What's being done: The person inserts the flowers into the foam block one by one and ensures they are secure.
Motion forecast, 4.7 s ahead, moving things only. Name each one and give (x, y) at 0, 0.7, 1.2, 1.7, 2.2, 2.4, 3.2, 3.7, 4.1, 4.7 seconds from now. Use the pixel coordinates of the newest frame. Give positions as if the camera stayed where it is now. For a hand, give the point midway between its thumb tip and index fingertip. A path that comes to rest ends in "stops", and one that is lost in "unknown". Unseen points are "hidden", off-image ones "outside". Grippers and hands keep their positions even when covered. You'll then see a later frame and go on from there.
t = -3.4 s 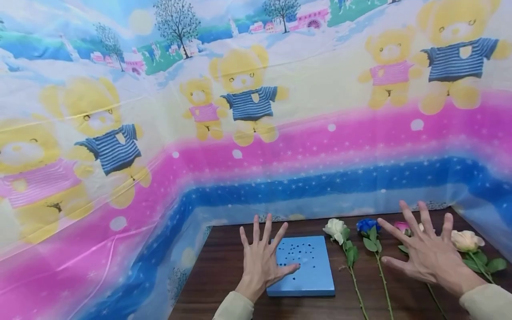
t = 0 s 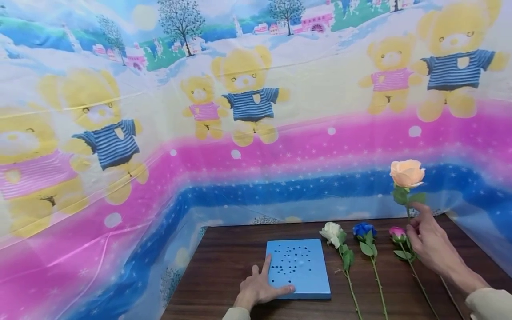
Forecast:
peach rose with green stem: (407, 201) (372, 198) (352, 197) (334, 194) (318, 196) (312, 195) (293, 199) (283, 201) (277, 201) (273, 206)
right hand: (396, 211) (362, 206) (344, 205) (328, 202) (312, 203) (306, 203) (288, 205) (278, 207) (271, 207) (268, 210)

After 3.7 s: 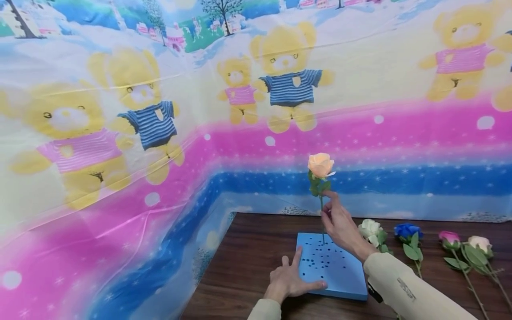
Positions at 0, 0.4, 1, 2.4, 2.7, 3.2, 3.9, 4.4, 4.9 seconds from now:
peach rose with green stem: (321, 195) (314, 194) (309, 199) (311, 203) (309, 203) (310, 203) (316, 203) stops
right hand: (313, 200) (306, 199) (301, 203) (302, 209) (301, 209) (304, 209) (313, 208) (318, 205) (336, 204)

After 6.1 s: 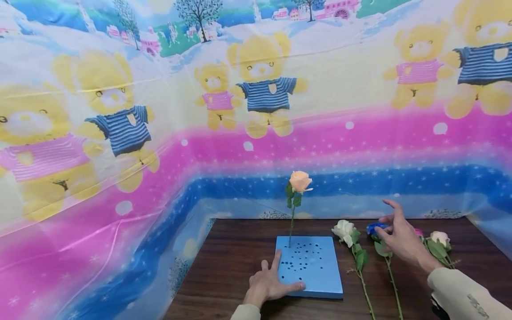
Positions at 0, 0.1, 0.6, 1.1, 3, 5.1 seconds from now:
right hand: (368, 212) (374, 212) (402, 217) (421, 224) unknown

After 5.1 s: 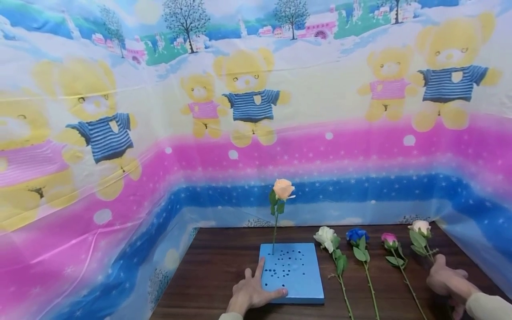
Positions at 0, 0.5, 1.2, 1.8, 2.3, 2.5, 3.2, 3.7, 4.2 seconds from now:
pale pink rose with dark stem: hidden hidden (430, 222) (432, 211) (420, 209) (414, 208) (388, 206) (372, 205) (359, 205)

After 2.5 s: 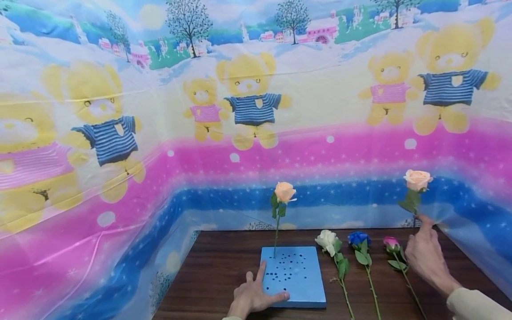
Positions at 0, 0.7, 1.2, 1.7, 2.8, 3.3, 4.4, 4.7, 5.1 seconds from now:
pale pink rose with dark stem: (415, 211) (390, 208) (373, 208) (360, 208) (333, 212) (325, 211) (306, 215) (302, 215) (296, 216)
right hand: (405, 219) (376, 215) (361, 214) (348, 213) (322, 218) (315, 217) (297, 221) (292, 222) (287, 222)

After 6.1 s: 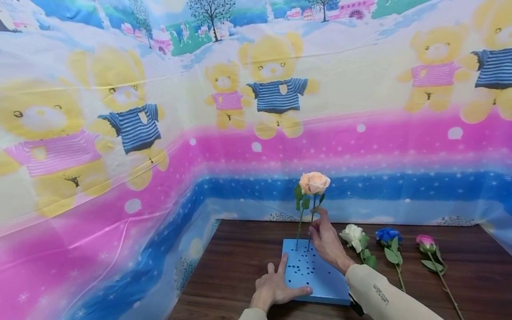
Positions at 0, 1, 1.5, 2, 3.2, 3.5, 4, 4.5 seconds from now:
right hand: (303, 216) (306, 220) (312, 220) (319, 217) (350, 211) (368, 208) (394, 210) (411, 212)

